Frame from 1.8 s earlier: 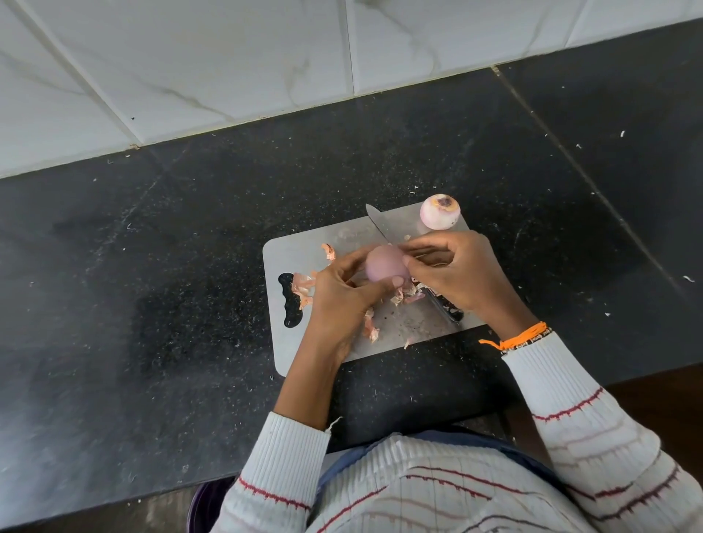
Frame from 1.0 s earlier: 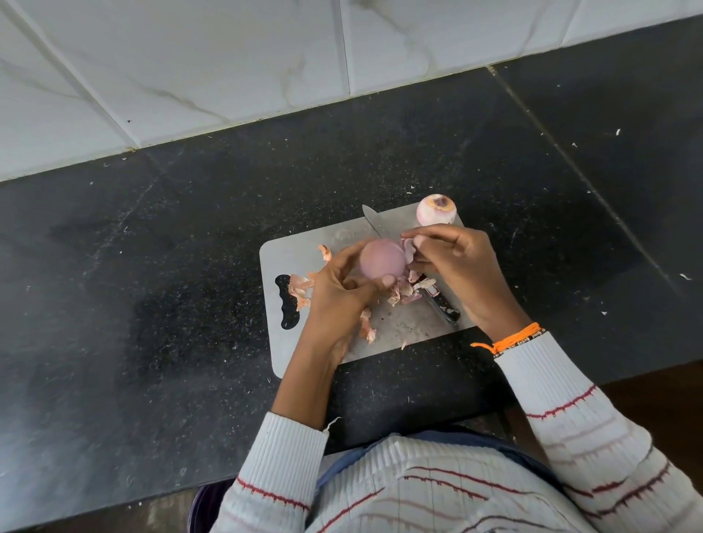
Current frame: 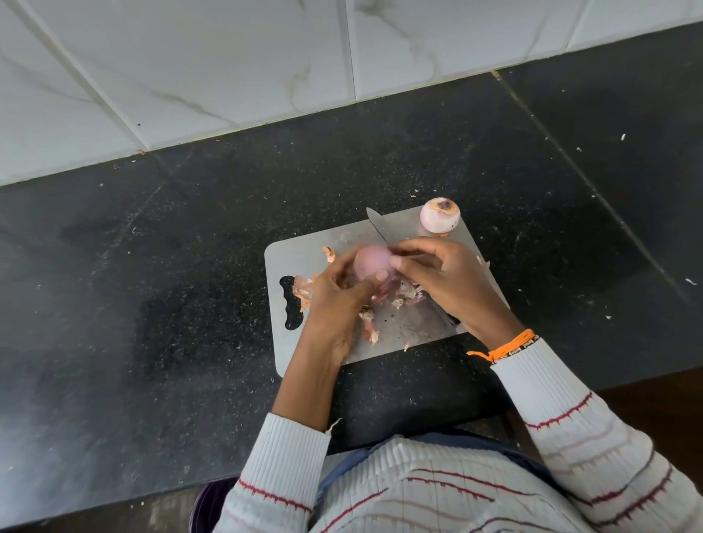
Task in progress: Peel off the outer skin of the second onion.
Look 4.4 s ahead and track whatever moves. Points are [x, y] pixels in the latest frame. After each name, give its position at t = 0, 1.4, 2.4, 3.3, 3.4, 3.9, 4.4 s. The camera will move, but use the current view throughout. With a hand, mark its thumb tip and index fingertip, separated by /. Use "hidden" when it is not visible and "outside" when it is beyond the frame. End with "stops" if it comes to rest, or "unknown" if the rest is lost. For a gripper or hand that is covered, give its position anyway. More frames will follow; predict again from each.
purple onion: [373, 264] [388, 263] [383, 270] [391, 267] [396, 263] [387, 266] [384, 269]
left hand: [388, 274]/[376, 248] [386, 273]/[390, 256] [389, 280]/[383, 248] [390, 276]/[391, 248] [392, 274]/[391, 243] [384, 276]/[387, 242] [381, 272]/[385, 245]
right hand: [393, 259]/[388, 245] [410, 260]/[407, 253] [402, 267]/[398, 245] [411, 266]/[412, 254] [406, 270]/[408, 255] [414, 251]/[405, 244] [401, 259]/[396, 239]

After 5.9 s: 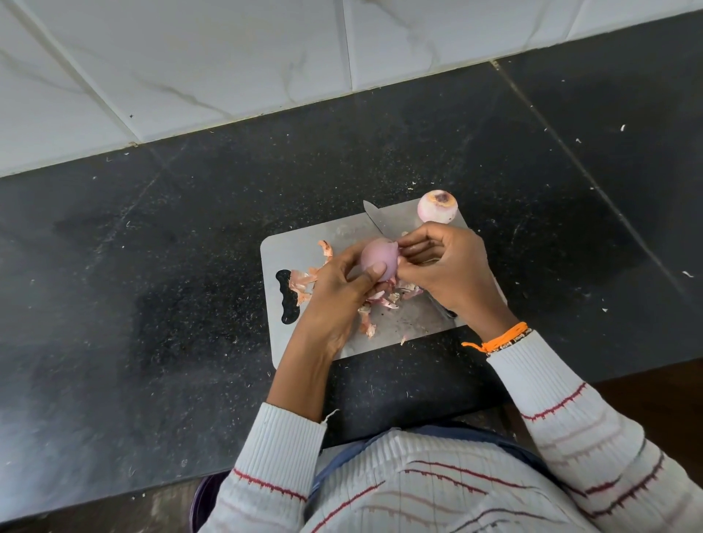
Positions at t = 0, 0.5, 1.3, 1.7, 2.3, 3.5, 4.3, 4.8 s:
purple onion: [380, 258] [382, 252] [376, 258] [369, 248] [376, 257] [379, 264] stops
left hand: [384, 266]/[385, 243] [393, 261]/[380, 231] [372, 257]/[381, 253] [347, 243]/[374, 247] [359, 243]/[389, 255] [389, 273]/[389, 242] [385, 268]/[384, 233] [388, 275]/[382, 241]
right hand: [392, 259]/[396, 247] [394, 248]/[398, 239] [398, 254]/[398, 247] [407, 237]/[403, 247] [400, 254]/[400, 247] [391, 272]/[394, 248] [398, 255]/[393, 241] [395, 265]/[395, 254]

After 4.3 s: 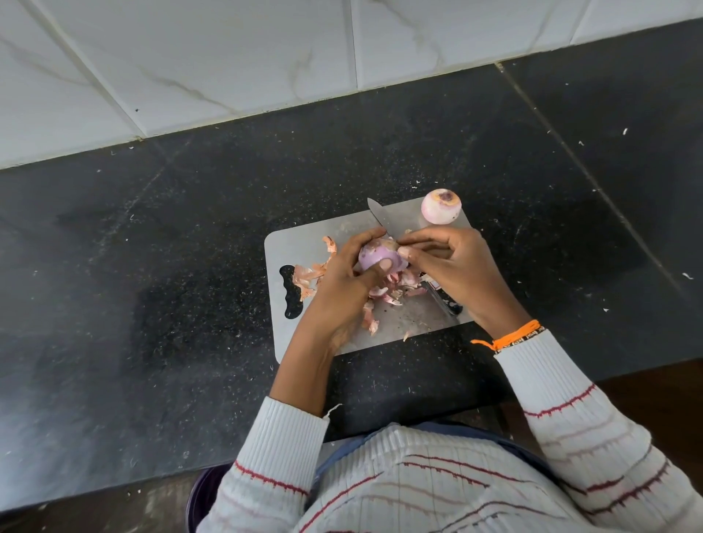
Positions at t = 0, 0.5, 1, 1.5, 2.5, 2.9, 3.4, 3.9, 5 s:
left hand: [390, 263]/[389, 229] [392, 271]/[387, 237] [392, 266]/[380, 232] [393, 274]/[384, 233] [395, 276]/[378, 236] [375, 249]/[380, 231] [383, 256]/[386, 248] [373, 259]/[376, 242] [396, 275]/[401, 245]
right hand: [402, 251]/[397, 238] [399, 261]/[399, 250] [397, 250]/[394, 235] [394, 263]/[395, 251] [409, 251]/[415, 248] [410, 230]/[401, 243] [400, 249]/[399, 242] [406, 248]/[396, 244] [409, 246]/[411, 242]

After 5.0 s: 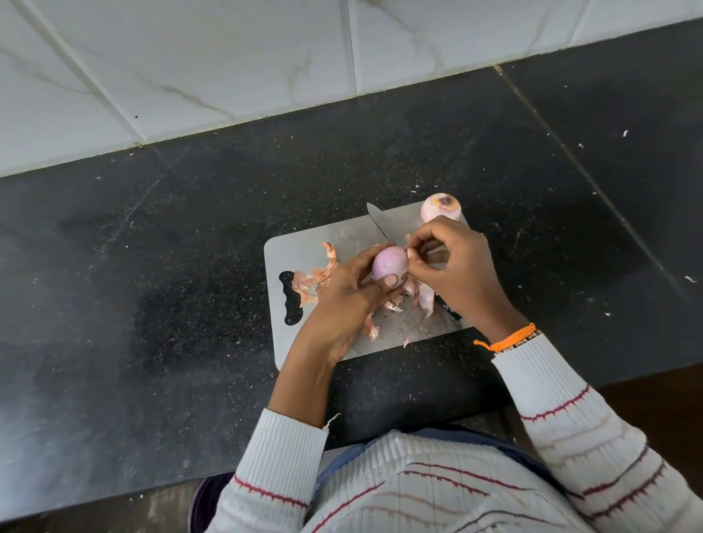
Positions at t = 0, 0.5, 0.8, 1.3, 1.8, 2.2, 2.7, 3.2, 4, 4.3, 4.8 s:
purple onion: [390, 265] [376, 262] [370, 251] [370, 249] [377, 257] [366, 251] [377, 255] [367, 249] [374, 257] [388, 258] [390, 257]
left hand: [396, 281]/[401, 251] [386, 278]/[383, 245] [371, 252]/[364, 240] [364, 245]/[375, 246] [370, 250]/[378, 251] [357, 243]/[373, 248] [372, 249]/[379, 255] [368, 252]/[364, 243] [392, 278]/[359, 225] [406, 285]/[372, 229] [410, 276]/[387, 243]
right hand: [408, 252]/[410, 247] [413, 255]/[403, 250] [407, 274]/[390, 274] [391, 251]/[386, 231] [399, 255]/[396, 251] [417, 247]/[395, 242] [395, 260]/[399, 257] [399, 257]/[396, 257] [378, 263]/[379, 235] [410, 237]/[406, 244] [390, 254]/[384, 239]

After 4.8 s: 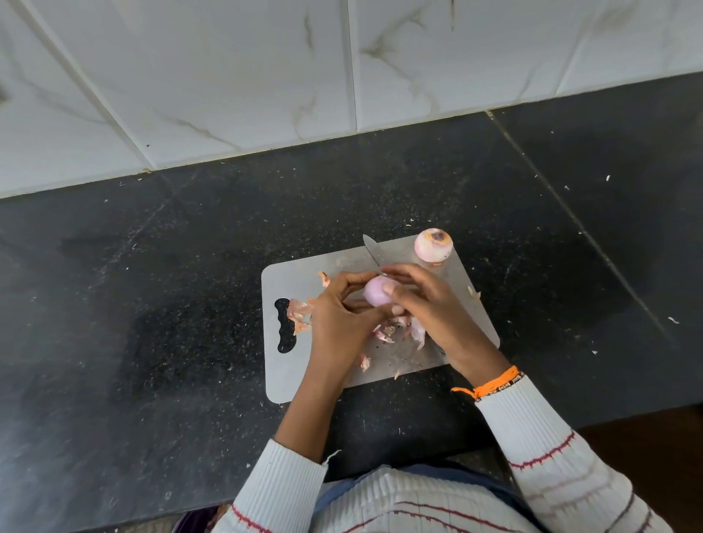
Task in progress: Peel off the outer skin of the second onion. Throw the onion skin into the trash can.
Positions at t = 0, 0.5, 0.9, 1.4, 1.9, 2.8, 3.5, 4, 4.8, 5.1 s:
purple onion: [382, 291] [444, 279] [442, 283] [442, 283] [436, 282] hidden hidden hidden [466, 291] [466, 291]
black-handled knife: [378, 257] [378, 257] [378, 257] [378, 257] [378, 257] [378, 257] [378, 257] [378, 257] [387, 292] [377, 283]
left hand: [402, 309]/[380, 276] [394, 300]/[409, 290] [405, 305]/[421, 297] [396, 301]/[411, 292] [391, 300]/[403, 288] [387, 297]/[401, 285] [381, 297]/[394, 287] [367, 297]/[380, 287] [371, 301]/[387, 293] [368, 302]/[383, 294]
right hand: [383, 287]/[378, 272] [432, 284]/[442, 257] [478, 281]/[473, 260] [464, 273]/[462, 268] [430, 291]/[428, 261] [436, 267]/[440, 253] [430, 269]/[427, 269] [408, 295]/[412, 293] [413, 328]/[423, 317] [420, 333]/[425, 311]

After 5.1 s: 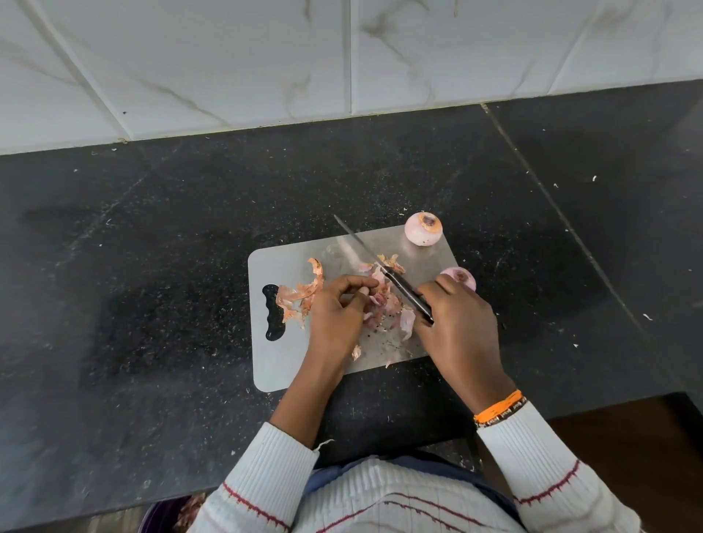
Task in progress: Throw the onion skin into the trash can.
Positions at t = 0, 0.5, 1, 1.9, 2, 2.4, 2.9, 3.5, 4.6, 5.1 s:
black-handled knife: [383, 269] [418, 274] [403, 257] [403, 257] [403, 257] [403, 257] [403, 257] [403, 257] hidden hidden
bunch of onion skins: [382, 301] [382, 301] [362, 301] [362, 297] [361, 296] [361, 300] [360, 296] [254, 368] outside outside
left hand: [361, 290]/[376, 282] [360, 303]/[372, 281] [327, 308]/[327, 265] [347, 325]/[328, 258] [349, 327]/[333, 258] [354, 315]/[352, 305] [359, 308]/[364, 299] [261, 378]/[261, 368] outside outside
right hand: [411, 323]/[416, 301] [433, 309]/[440, 286] [381, 295]/[365, 259] [382, 322]/[380, 248] [378, 321]/[370, 248] [373, 297]/[363, 279] [363, 299]/[364, 286] [286, 358]/[277, 354] outside outside

